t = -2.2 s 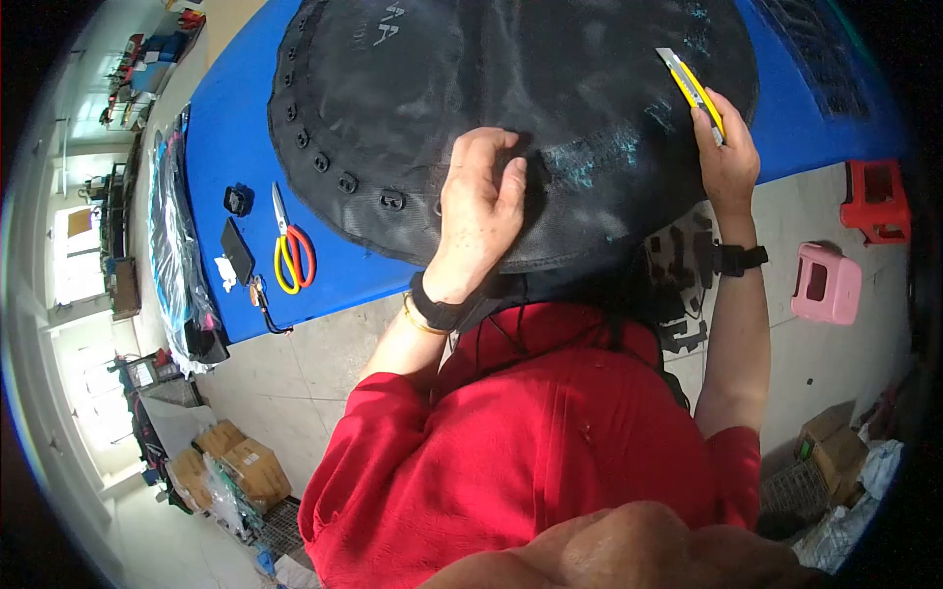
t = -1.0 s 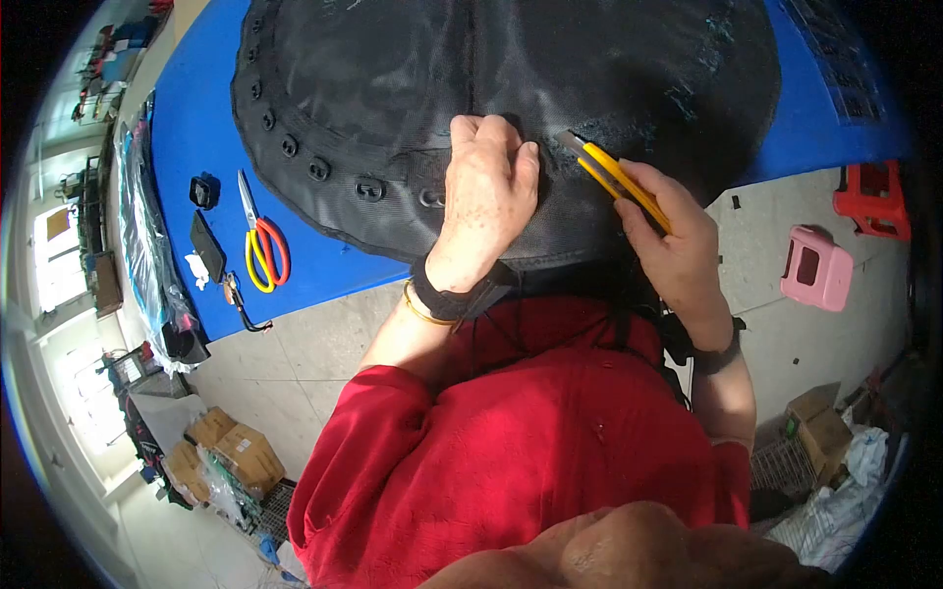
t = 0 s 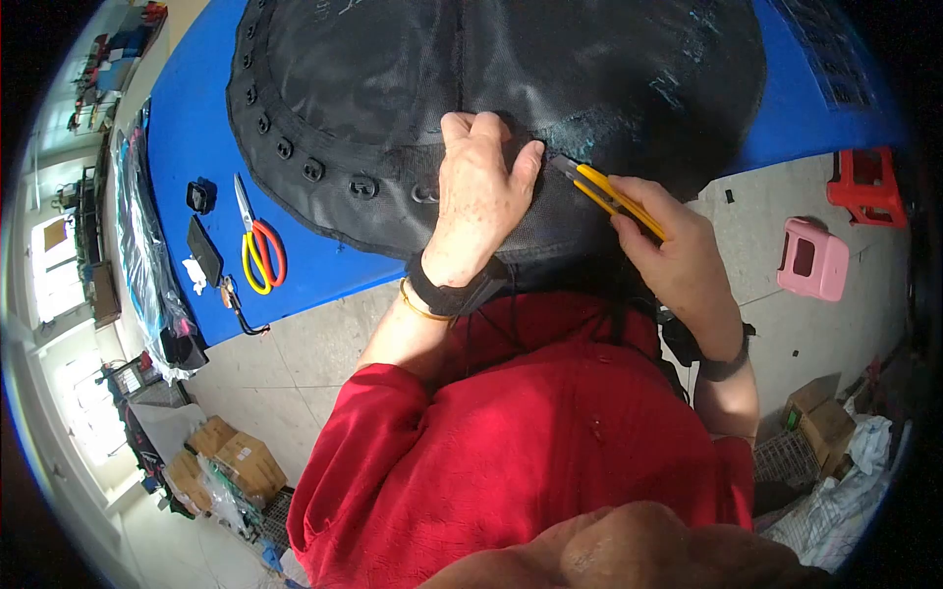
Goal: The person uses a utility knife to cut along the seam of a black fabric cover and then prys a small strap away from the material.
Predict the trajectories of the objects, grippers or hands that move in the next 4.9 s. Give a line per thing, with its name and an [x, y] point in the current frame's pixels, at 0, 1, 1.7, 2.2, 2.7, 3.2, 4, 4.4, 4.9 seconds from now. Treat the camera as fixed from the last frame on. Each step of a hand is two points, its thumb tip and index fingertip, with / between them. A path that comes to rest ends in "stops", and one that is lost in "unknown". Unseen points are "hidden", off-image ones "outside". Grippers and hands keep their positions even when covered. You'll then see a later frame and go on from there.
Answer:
yellow utility knife: [610, 194] [596, 167] [608, 194] [610, 193] [599, 161] [597, 167] [610, 197] [605, 169] [595, 162]
right hand: [622, 221]/[619, 181] [606, 191]/[602, 152] [620, 217]/[615, 178] [622, 218]/[619, 181] [611, 184]/[607, 145] [610, 189]/[603, 153] [622, 222]/[617, 183] [616, 194]/[613, 156] [606, 186]/[601, 150]

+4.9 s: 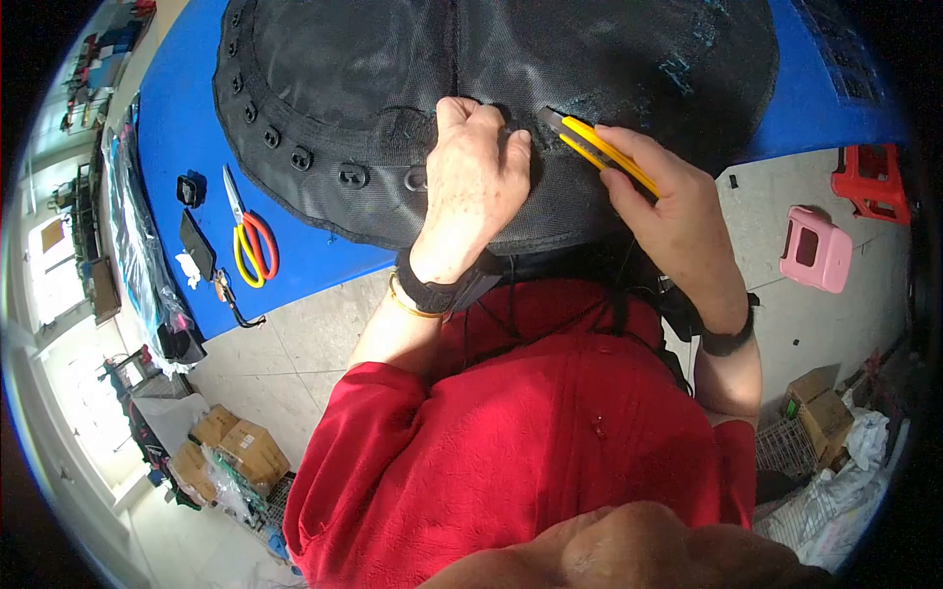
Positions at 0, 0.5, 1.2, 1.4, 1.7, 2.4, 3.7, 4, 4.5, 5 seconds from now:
yellow utility knife: [601, 149] [613, 181] [613, 165] [603, 152] [596, 151] [611, 188] [604, 168] [613, 186] [617, 188] [597, 147]
right hand: [613, 174]/[608, 136] [625, 206]/[619, 165] [624, 196]/[619, 147] [614, 179]/[607, 132] [609, 178]/[601, 133] [625, 216]/[613, 174] [617, 191]/[604, 148] [627, 211]/[617, 171] [629, 214]/[621, 170] [608, 174]/[602, 131]

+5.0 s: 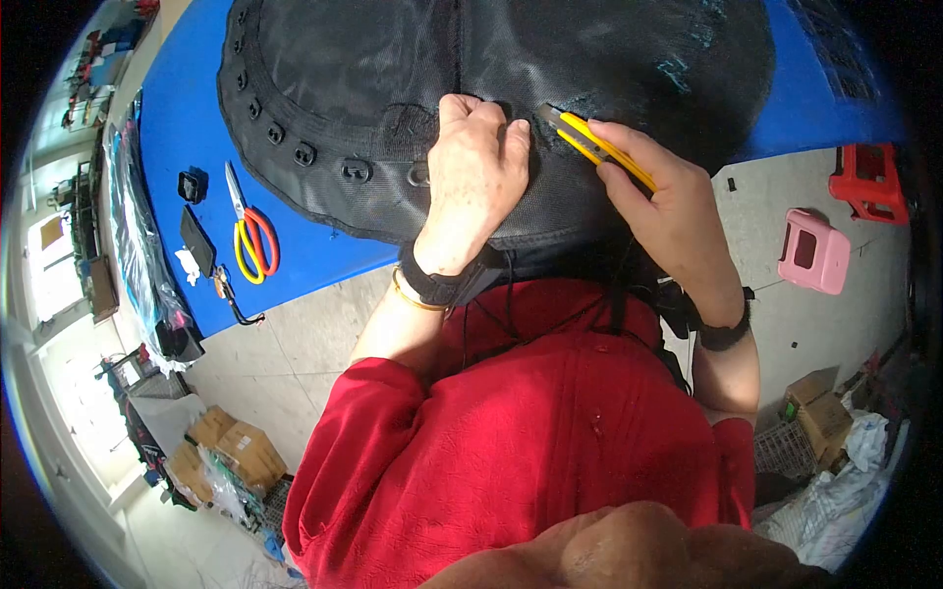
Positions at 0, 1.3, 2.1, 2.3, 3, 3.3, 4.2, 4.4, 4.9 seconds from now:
yellow utility knife: [598, 143] [615, 175] [605, 165] [609, 179] [620, 187] [601, 147] [615, 184] [615, 189] [610, 153]
right hand: [609, 169]/[603, 127] [625, 197]/[619, 156] [615, 189]/[605, 148] [623, 204]/[614, 163] [625, 207]/[621, 165] [610, 170]/[606, 129] [622, 208]/[617, 168] [624, 213]/[619, 173] [619, 180]/[614, 141]

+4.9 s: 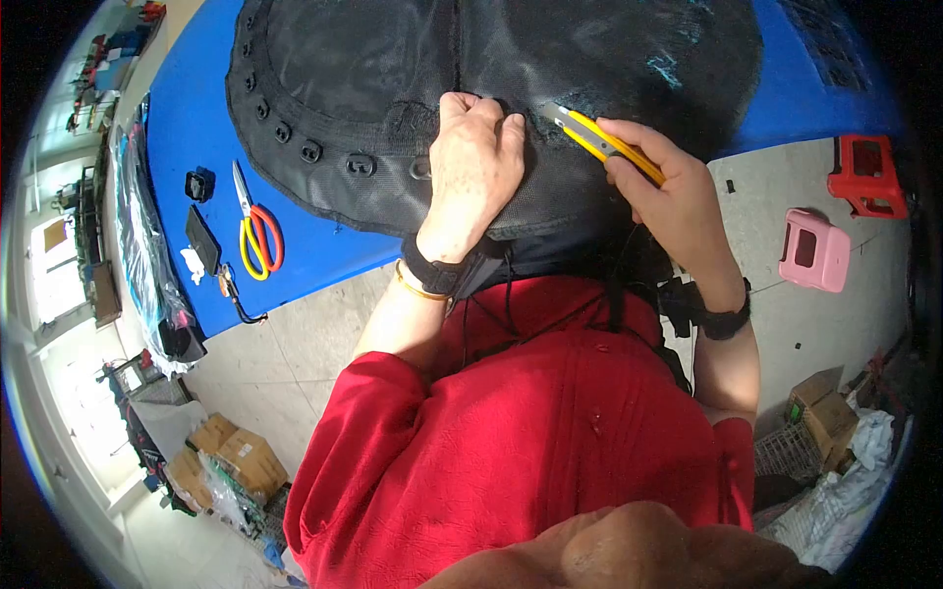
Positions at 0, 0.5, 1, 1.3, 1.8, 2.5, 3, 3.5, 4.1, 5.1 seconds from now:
yellow utility knife: [603, 141] [597, 142] [605, 152] [610, 161] [595, 134] [609, 167] [614, 180] [597, 154] [613, 178] [608, 69]
round black fabric cover: [483, 69] [484, 69] [485, 69] [486, 70] [483, 71] [485, 69] [486, 66] [484, 68] [484, 65] outside
right hand: [613, 167]/[606, 131] [609, 165]/[601, 133] [617, 174]/[608, 142] [622, 182]/[613, 150] [604, 156]/[598, 121] [619, 186]/[611, 152] [625, 203]/[618, 166] [609, 180]/[604, 144] [625, 202]/[616, 168] [619, 83]/[610, 60]

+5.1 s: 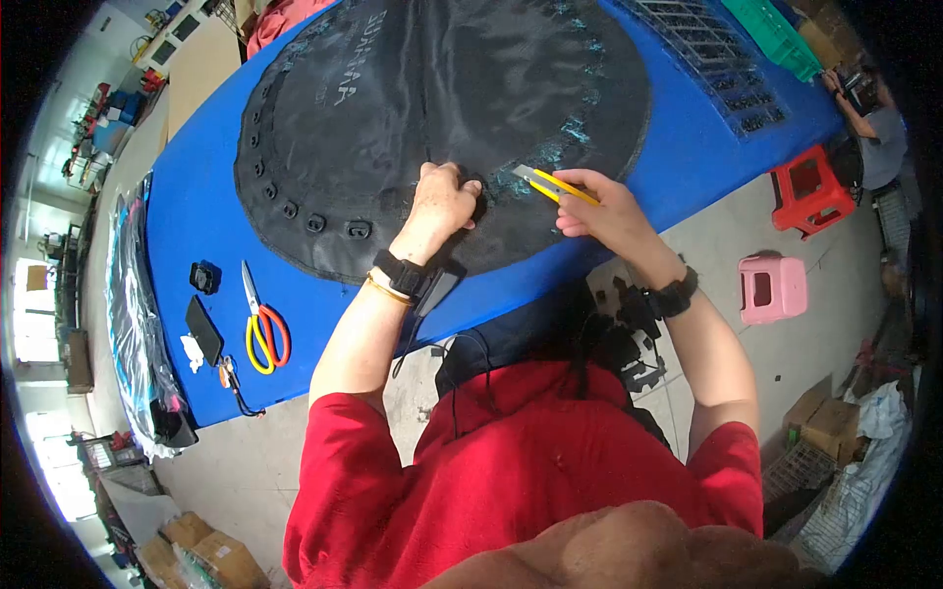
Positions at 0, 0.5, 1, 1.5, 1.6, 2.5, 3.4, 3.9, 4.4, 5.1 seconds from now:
yellow utility knife: [556, 187] [524, 138] [503, 101] [500, 83] [501, 80] [514, 84] [499, 97] [500, 100] stops
round black fabric cover: [438, 122] [409, 99] [409, 103] [417, 111] [419, 111] [424, 116] stops
left hand: [479, 184]/[456, 179] [447, 145]/[433, 146] [450, 144]/[434, 148] [449, 144]/[441, 151] stops
right hand: [564, 197]/[556, 179] [529, 146]/[521, 133] [502, 88]/[497, 91] [486, 70]/[487, 74] [489, 69]/[489, 74] [495, 100]/[483, 92] [473, 115]/[473, 109] [474, 113]/[476, 111] [479, 115]/[479, 114] [484, 115]/[485, 118]

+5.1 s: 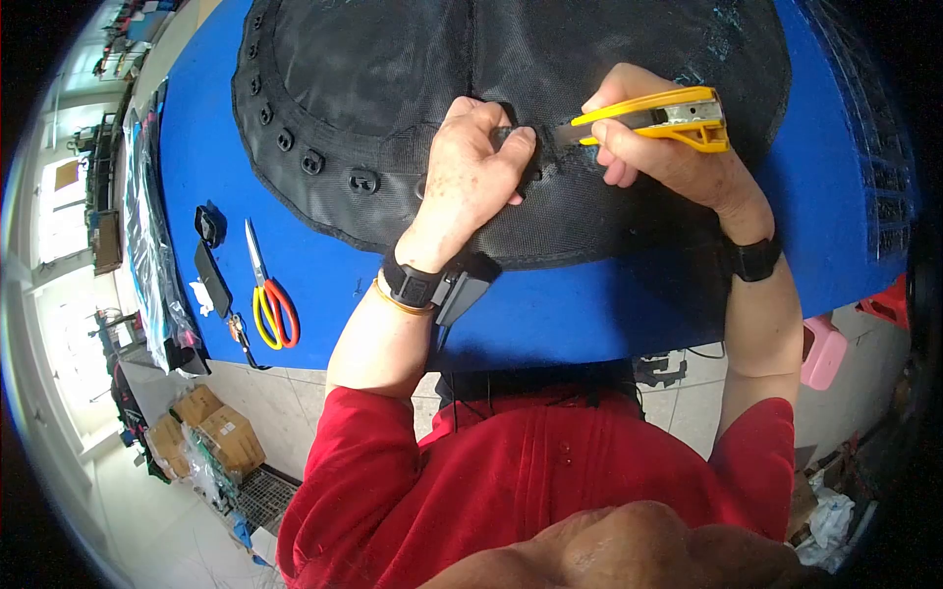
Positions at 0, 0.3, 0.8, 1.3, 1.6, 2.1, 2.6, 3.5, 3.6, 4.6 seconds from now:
yellow utility knife: [648, 119] [650, 116] [646, 110] [640, 112] [643, 123] [648, 128] [646, 140] [646, 140] [649, 142] [653, 117]
right hand: [604, 130]/[603, 128] [609, 137]/[601, 132] [603, 111]/[596, 98] [597, 116]/[593, 104] [595, 126]/[595, 116] [604, 140]/[608, 136] [603, 168]/[599, 164] [606, 154]/[608, 146] [608, 159]/[608, 147] [602, 118]/[593, 111]

